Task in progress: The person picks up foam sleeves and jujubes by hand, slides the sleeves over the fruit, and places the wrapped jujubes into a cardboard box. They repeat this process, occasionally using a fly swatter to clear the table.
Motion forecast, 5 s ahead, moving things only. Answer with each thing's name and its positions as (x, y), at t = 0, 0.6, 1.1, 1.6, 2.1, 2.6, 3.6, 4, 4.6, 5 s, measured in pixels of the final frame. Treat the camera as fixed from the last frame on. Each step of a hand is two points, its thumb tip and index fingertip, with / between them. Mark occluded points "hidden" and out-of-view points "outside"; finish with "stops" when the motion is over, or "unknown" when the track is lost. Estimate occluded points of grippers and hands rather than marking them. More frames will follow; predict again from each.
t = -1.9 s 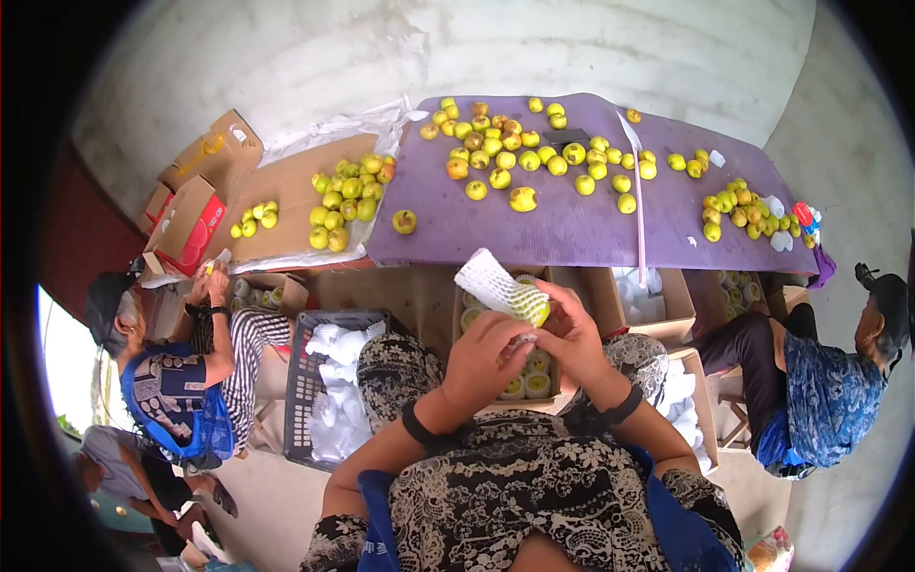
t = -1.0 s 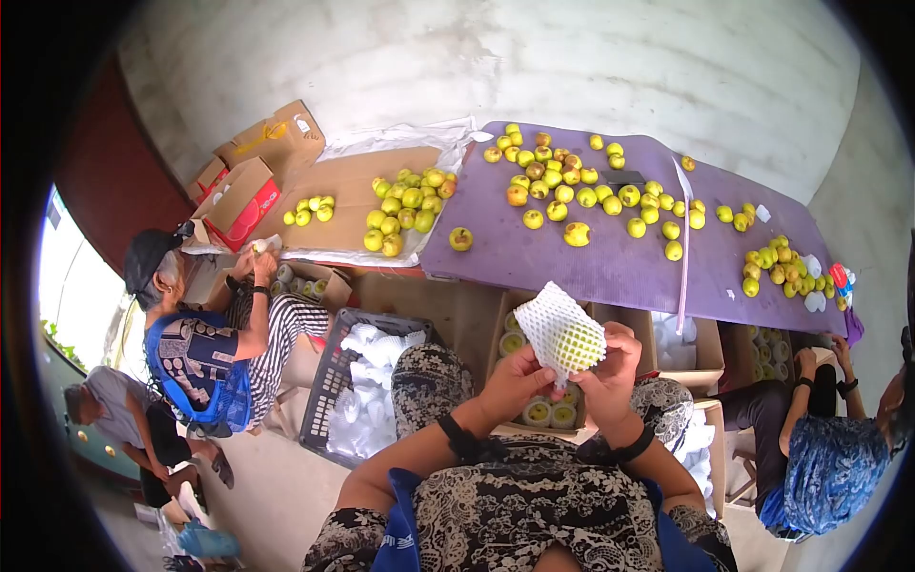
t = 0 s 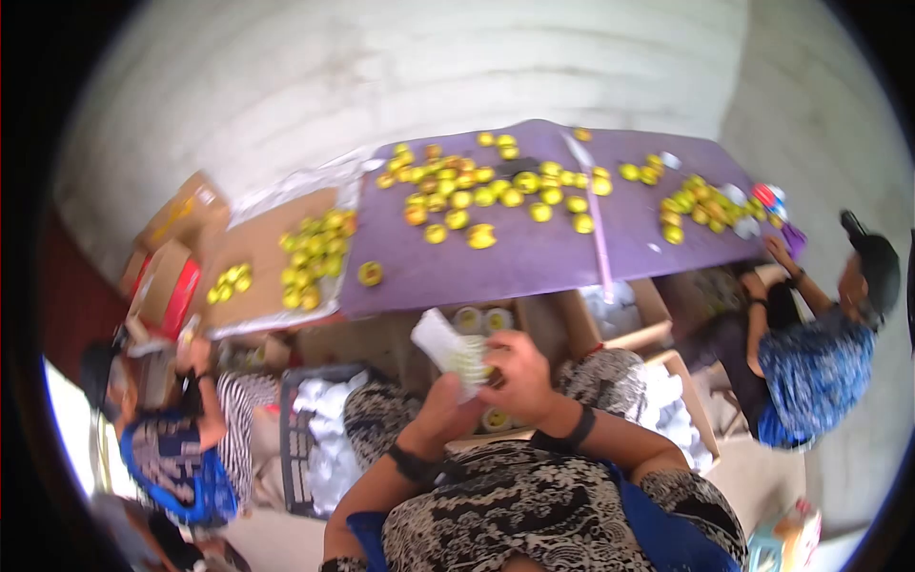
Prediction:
yellow-green jujube: (472, 363) (467, 371) (461, 366) (466, 367) (475, 384) (470, 371) (459, 372) stops
white foam net sleeve: (453, 352) (454, 360) (449, 353) (454, 354) (461, 364) (465, 353) (455, 370) (455, 376) (457, 381) (453, 374)
left hand: (447, 373)/(487, 349) (429, 369)/(484, 351) (433, 370)/(477, 355) (458, 385)/(477, 349) (464, 378)/(473, 347) (481, 388)/(477, 342) (479, 398)/(452, 346) (489, 389)/(477, 344) (483, 399)/(459, 349) (480, 394)/(460, 352)
right hand: (482, 387)/(485, 359) (490, 376)/(496, 361) (485, 379)/(491, 368) (493, 376)/(492, 360) (489, 382)/(479, 358) (490, 381)/(484, 351) (479, 365)/(455, 356) (480, 400)/(441, 370) (478, 403)/(449, 353) (475, 404)/(452, 364)

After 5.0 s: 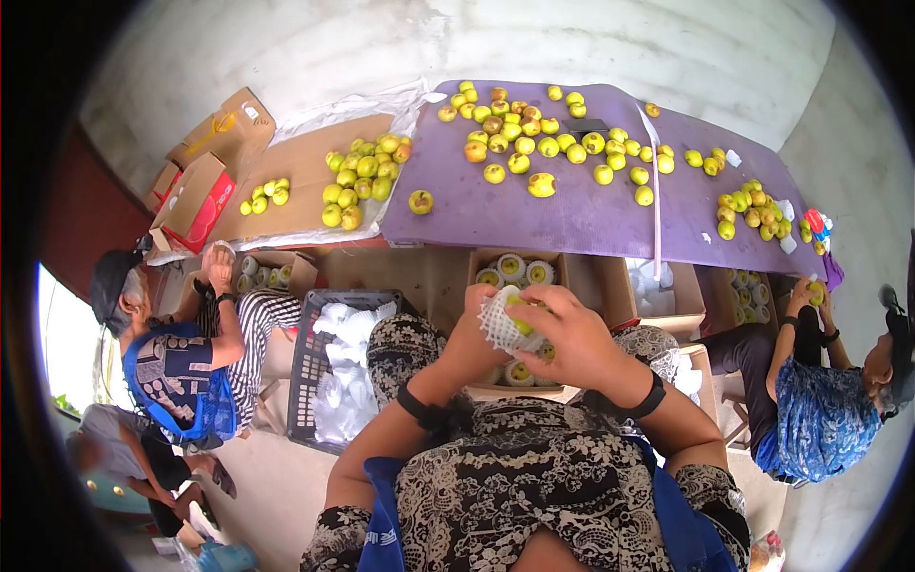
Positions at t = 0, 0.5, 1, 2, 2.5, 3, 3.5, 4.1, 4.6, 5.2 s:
yellow-green jujube: (515, 317) (515, 322) (521, 334) (509, 318) (507, 301) (508, 301) (507, 305) (515, 294) (565, 289) (541, 303)
white foam net sleeve: (506, 319) (510, 326) (516, 338) (503, 322) (501, 309) (502, 309) (503, 314) (513, 295) (561, 292) (539, 303)
left hand: (527, 345)/(515, 297) (530, 351)/(496, 287) (530, 363)/(504, 294) (527, 350)/(501, 278) (526, 337)/(500, 285) (524, 337)/(495, 286) (524, 336)/(489, 288) (473, 329)/(452, 269) (416, 335)/(421, 318) (413, 327)/(418, 314)
right hand: (525, 354)/(512, 307) (546, 318)/(547, 305) (545, 303)/(543, 300) (547, 348)/(539, 331) (541, 339)/(534, 327) (535, 329)/(530, 320) (535, 332)/(530, 301) (524, 305)/(519, 272) (560, 296)/(563, 273) (541, 316)/(538, 293)

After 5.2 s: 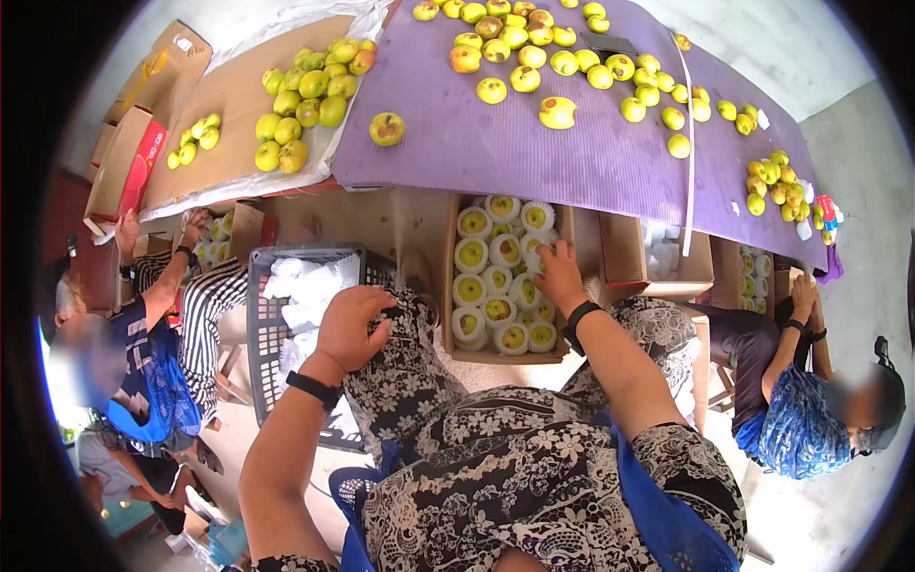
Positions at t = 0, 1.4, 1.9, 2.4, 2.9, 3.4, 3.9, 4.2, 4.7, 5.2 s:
white foam net sleeve: hidden hidden hidden hidden (313, 358) (359, 394) (439, 403) (459, 404) (466, 398) (458, 365)
left hand: (386, 324)/(391, 304) (385, 318)/(390, 300) (335, 380)/(339, 376) (363, 372)/(369, 366) (320, 356)/(317, 356) (359, 395)/(324, 370) (404, 397)/(411, 368) (410, 405)/(438, 383) (417, 410)/(431, 372) (427, 386)/(414, 340)
right hand: (541, 276)/(539, 249) (547, 258)/(540, 235) (678, 309)/(676, 288) (677, 311)/(679, 290) (641, 297)/(642, 272) (400, 411)/(384, 380) (480, 387)/(467, 379) (494, 380)/(483, 370) (500, 381)/(484, 356) (497, 380)/(485, 320)

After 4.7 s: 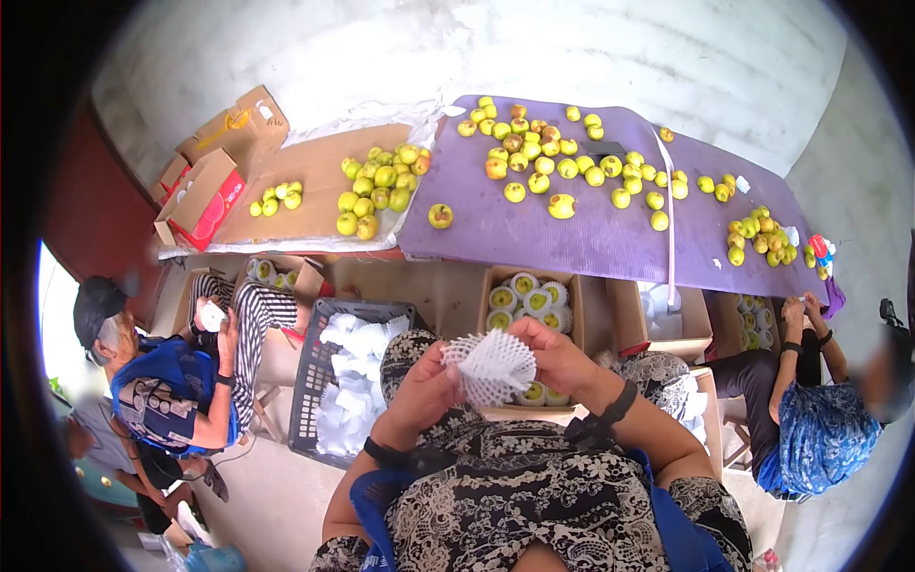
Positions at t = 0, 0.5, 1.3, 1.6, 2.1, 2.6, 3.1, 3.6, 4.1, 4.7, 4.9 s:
white foam net sleeve: (490, 366) (486, 344) (497, 363) (488, 350) (492, 355) (494, 398) (530, 350) (507, 408) (540, 360) (536, 345) (505, 324)
left hand: (456, 366)/(468, 344) (463, 357)/(457, 330) (495, 380)/(501, 340) (493, 363)/(500, 339) (497, 381)/(508, 355) (525, 394)/(532, 374) (525, 383)/(528, 364) (516, 409)/(532, 371) (531, 392)/(543, 379) (504, 361)/(503, 343) (483, 341)/(482, 326)
right hand: (515, 357)/(505, 338) (513, 351)/(506, 314) (515, 352)/(509, 334) (512, 363)/(514, 334) (516, 350)/(510, 325) (486, 401)/(472, 384) (524, 347)/(512, 367) (496, 409)/(486, 394) (543, 349)/(526, 360) (562, 300)/(551, 294) (556, 301)/(560, 288)

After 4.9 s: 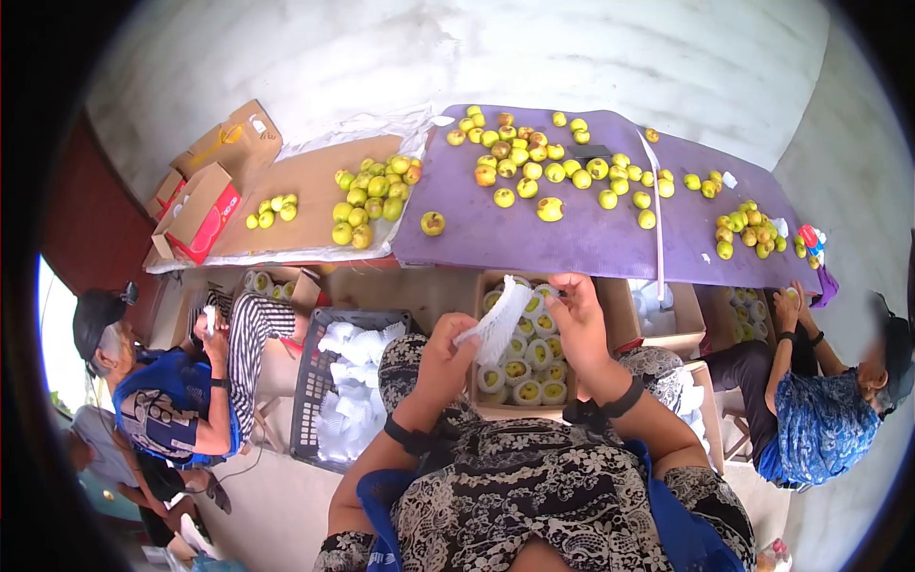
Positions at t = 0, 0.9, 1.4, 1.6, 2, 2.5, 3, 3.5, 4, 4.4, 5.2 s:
white foam net sleeve: (496, 323) (492, 336) (497, 336) (502, 328) (523, 295) (559, 270) (540, 276) (524, 251) (526, 251) (525, 255) (524, 287)
green jujube: (555, 172) (555, 172) (555, 172) (555, 172) (555, 172) (555, 172) (555, 172) (552, 171) (553, 184) (555, 196) (549, 203)
yellow-green jujube: (572, 167) (572, 167) (572, 167) (572, 167) (572, 167) (572, 167) (572, 167) (566, 166) (567, 177) (568, 190) (565, 192)
left hand: (476, 340)/(474, 326) (484, 338)/(485, 322) (493, 341)/(486, 327) (491, 331)/(487, 312) (516, 284)/(521, 279) (552, 258)/(558, 258) (533, 265)/(544, 266) (519, 242)/(530, 243) (522, 244)/(533, 244) (521, 245)/(532, 244) (522, 276)/(528, 280)
right hand: (544, 299)/(548, 286) (499, 344)/(504, 339) (513, 330)/(514, 329) (521, 317)/(523, 319) (565, 263)/(556, 267) (597, 193)/(596, 197) (563, 182)/(572, 166) (548, 178)/(558, 162) (550, 190)/(558, 176) (555, 200)/(558, 185) (523, 175)/(519, 165)

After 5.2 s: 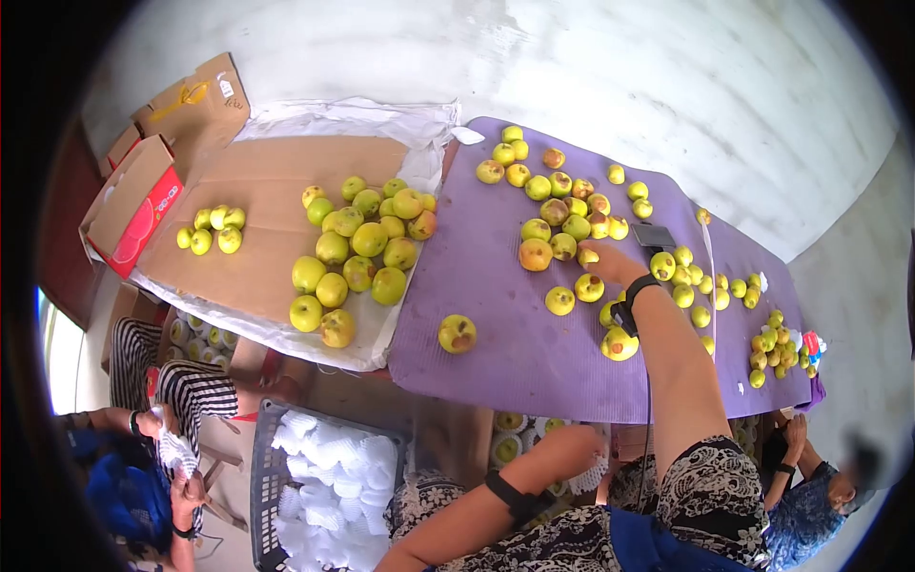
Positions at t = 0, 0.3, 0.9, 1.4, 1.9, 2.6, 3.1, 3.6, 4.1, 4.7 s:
white foam net sleeve: (592, 469) (590, 471) (594, 509) (597, 407) (578, 385) (587, 394) (578, 374) (608, 364) (607, 370) (584, 372)
yellow jujube: (588, 257) (592, 246) (622, 317) (704, 381) (625, 405) (597, 402) (595, 398) (611, 382) (611, 389) (588, 392)
left hand: (593, 455)/(595, 455) (591, 458)/(591, 458) (599, 490)/(597, 488) (588, 404)/(584, 394) (576, 385)/(567, 376) (581, 396)/(577, 373) (591, 400)/(600, 373) (578, 382)/(569, 358) (606, 399)/(612, 370) (611, 409)/(591, 368)
right hand: (586, 265)/(581, 246) (592, 250)/(586, 236) (656, 317)/(609, 315) (722, 400)/(708, 365) (637, 428)/(633, 379) (606, 427)/(617, 387) (597, 417)/(605, 372) (608, 408)/(633, 368) (608, 410)/(636, 378) (612, 409)/(625, 383)

